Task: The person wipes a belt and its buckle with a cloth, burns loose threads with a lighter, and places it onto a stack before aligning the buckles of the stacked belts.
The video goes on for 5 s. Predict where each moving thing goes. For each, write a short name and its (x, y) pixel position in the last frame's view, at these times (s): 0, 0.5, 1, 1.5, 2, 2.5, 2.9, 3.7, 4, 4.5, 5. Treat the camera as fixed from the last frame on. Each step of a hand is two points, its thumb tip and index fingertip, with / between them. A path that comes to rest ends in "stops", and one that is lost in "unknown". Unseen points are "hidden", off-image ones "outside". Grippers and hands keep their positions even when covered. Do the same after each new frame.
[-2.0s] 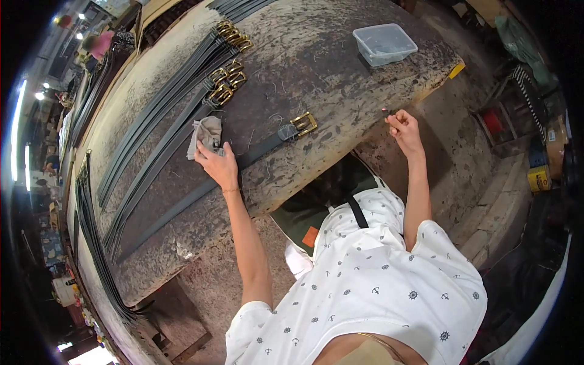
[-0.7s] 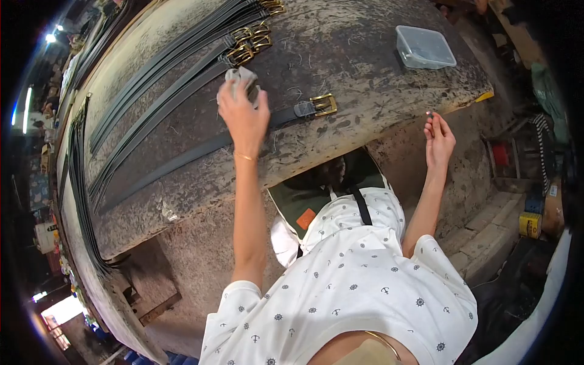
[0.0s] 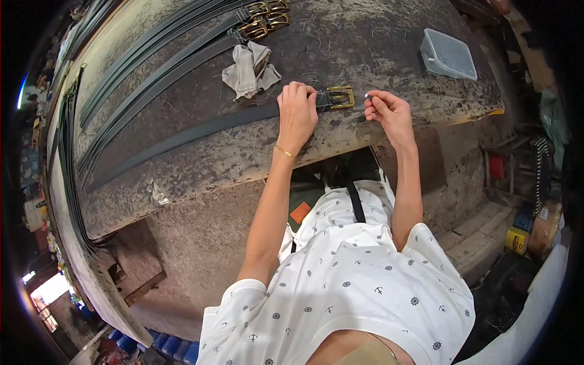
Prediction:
grey cloth: (251, 70) (251, 70) (251, 70) (251, 70) (251, 70) (291, 79) (290, 82) (290, 82) (290, 82) (290, 82) (301, 87)
dark grey belt with brass buckle: (210, 127) (211, 121) (226, 117) (226, 119) (225, 122) (207, 133) (207, 133) (220, 128) (225, 124) (225, 124) (209, 132)
small glowing lighter stick: (369, 96) (318, 93) (317, 98) (317, 98) (317, 97) (358, 76) (353, 84) (334, 114) (333, 112) (332, 112) (359, 97)
left hand: (313, 95)/(312, 93) (315, 115)/(315, 111) (313, 114)/(314, 111) (307, 106)/(307, 105) (301, 103)/(300, 102) (300, 108)/(298, 95) (307, 118)/(292, 95) (322, 119)/(320, 116) (322, 119)/(321, 115) (322, 120)/(321, 117) (315, 115)/(316, 108)
right hand: (374, 96)/(367, 92) (327, 89)/(323, 87) (325, 97)/(323, 93) (324, 96)/(321, 93) (324, 96)/(322, 92) (364, 77)/(359, 72) (363, 85)/(358, 80) (340, 113)/(341, 110) (339, 113)/(340, 111) (339, 114)/(340, 111) (359, 99)/(359, 98)

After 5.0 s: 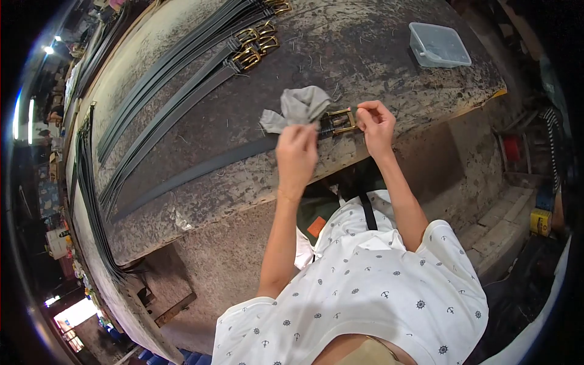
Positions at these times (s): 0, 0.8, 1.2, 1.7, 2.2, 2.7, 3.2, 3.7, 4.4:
grey cloth: (297, 109) (260, 106) (246, 109) stops
dark grey belt with brass buckle: (224, 160) (224, 160) (210, 167) (211, 164) (215, 160) (216, 161) (215, 163) (213, 157) (212, 157)
small glowing lighter stick: (355, 108) (360, 105) (360, 102) (358, 101) (359, 101) (358, 102) (338, 104) (324, 110) (328, 105)
left hand: (314, 133)/(314, 126) (269, 126)/(267, 126) (309, 125)/(304, 107) (316, 115)/(310, 105) (316, 110)/(309, 110) (314, 115)/(307, 114) (319, 124)/(312, 125) stops
right hand: (355, 111)/(355, 109) (366, 105)/(366, 104) (364, 102)/(363, 102) (362, 101)/(362, 102) (364, 101)/(362, 101) (363, 102)/(361, 102) (345, 104)/(342, 102) (332, 110)/(330, 107) (335, 104)/(333, 103)

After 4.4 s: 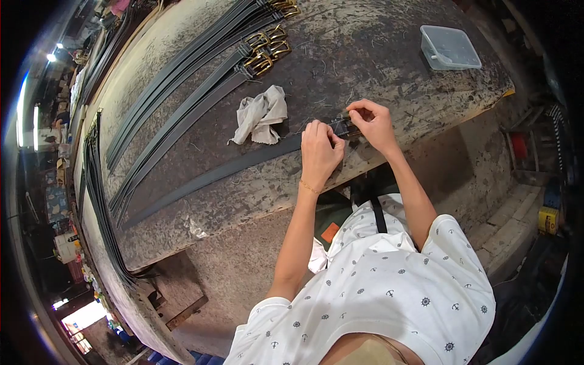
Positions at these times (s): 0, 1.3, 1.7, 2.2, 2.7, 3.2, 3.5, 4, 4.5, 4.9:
grey cloth: (260, 117) (260, 117) (260, 117) (260, 117) (260, 117) (260, 117) (260, 117) (332, 126) (328, 110) (267, 116)
small glowing lighter stick: (344, 112) (344, 110) (342, 115) (340, 117) (333, 131) (332, 132) (346, 113) (378, 91) stops
left hand: (334, 136)/(327, 135) (333, 136)/(331, 134) (321, 147)/(317, 141) (330, 141)/(328, 137) (328, 145)/(327, 142) (328, 145)/(326, 143) (293, 134)/(284, 126) (348, 148)/(341, 121) (327, 121)/(322, 112) (327, 146)/(318, 123)
right hand: (351, 111)/(349, 110) (351, 111)/(348, 109) (349, 114)/(345, 112) (348, 118)/(345, 116) (342, 132)/(340, 128) (342, 132)/(339, 128) (353, 113)/(349, 112) (386, 93)/(380, 90) stops

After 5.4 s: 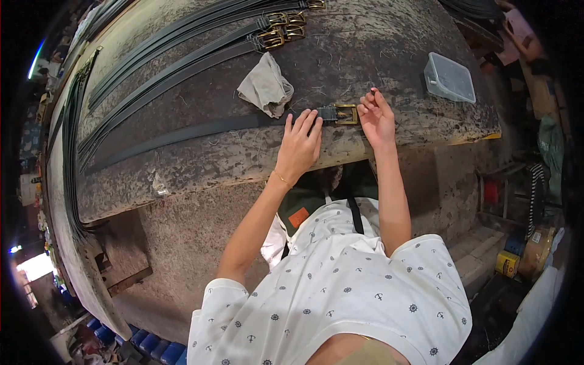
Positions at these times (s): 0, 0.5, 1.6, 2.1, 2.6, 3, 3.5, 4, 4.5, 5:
small glowing lighter stick: (373, 90) (366, 89) (409, 95) (466, 93) (463, 93) (464, 91) (463, 90) (464, 91) hidden hidden
left hand: (319, 135)/(319, 118) (325, 133)/(330, 105) stops
right hand: (379, 93)/(373, 90) (375, 92)/(368, 88) (416, 97)/(414, 95) (468, 94)/(469, 89) (468, 93)/(467, 92) (468, 95)/(467, 91) (466, 94)/(466, 88) (467, 92)/(468, 88) (411, 95)/(412, 90) (334, 127)/(334, 108)

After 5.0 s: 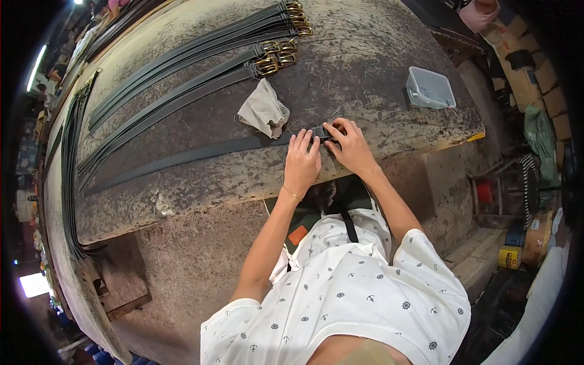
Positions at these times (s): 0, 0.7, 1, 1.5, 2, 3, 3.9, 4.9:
dark grey belt with brass buckle: (210, 151) (208, 152) (207, 152) (198, 154) (180, 150) (218, 124) (179, 45) (173, 62)
left hand: (315, 150)/(316, 137) (316, 150)/(316, 138) (317, 148)/(315, 136) (276, 125)/(273, 118) (311, 157)/(314, 165) (84, 196)/(85, 191) (69, 48)/(70, 58) (72, 70)/(74, 75)
right hand: (328, 143)/(327, 126) (332, 144)/(328, 137) (332, 144)/(329, 138) (327, 142)/(328, 124) (336, 124)/(337, 130) (377, 63)/(376, 60) (303, 24)/(306, 21) (299, 31)/(307, 21)

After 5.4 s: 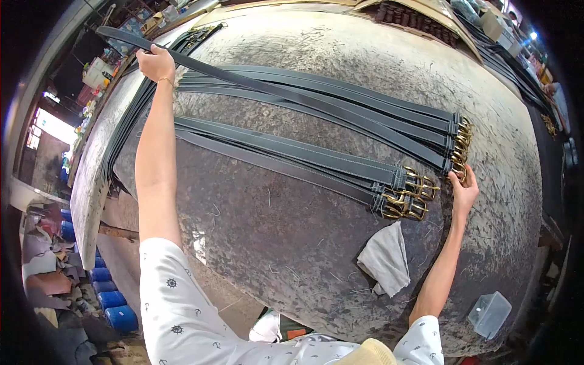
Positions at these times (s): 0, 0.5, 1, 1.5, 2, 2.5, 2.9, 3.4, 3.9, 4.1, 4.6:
dark grey belt with brass buckle: (306, 99) (318, 109) (320, 113) (320, 113) (320, 113) (325, 113) (327, 117) (326, 117) (345, 121) (348, 122) (338, 118)
left hand: (154, 45)/(148, 51) (251, 89)/(239, 80) (281, 97)/(268, 90) (281, 97)/(268, 91) (279, 96)/(260, 90) (279, 95)/(259, 90) (279, 100)/(259, 96) (276, 96)/(254, 91) (274, 101)/(259, 90) (274, 100)/(260, 90) (278, 101)/(275, 87)

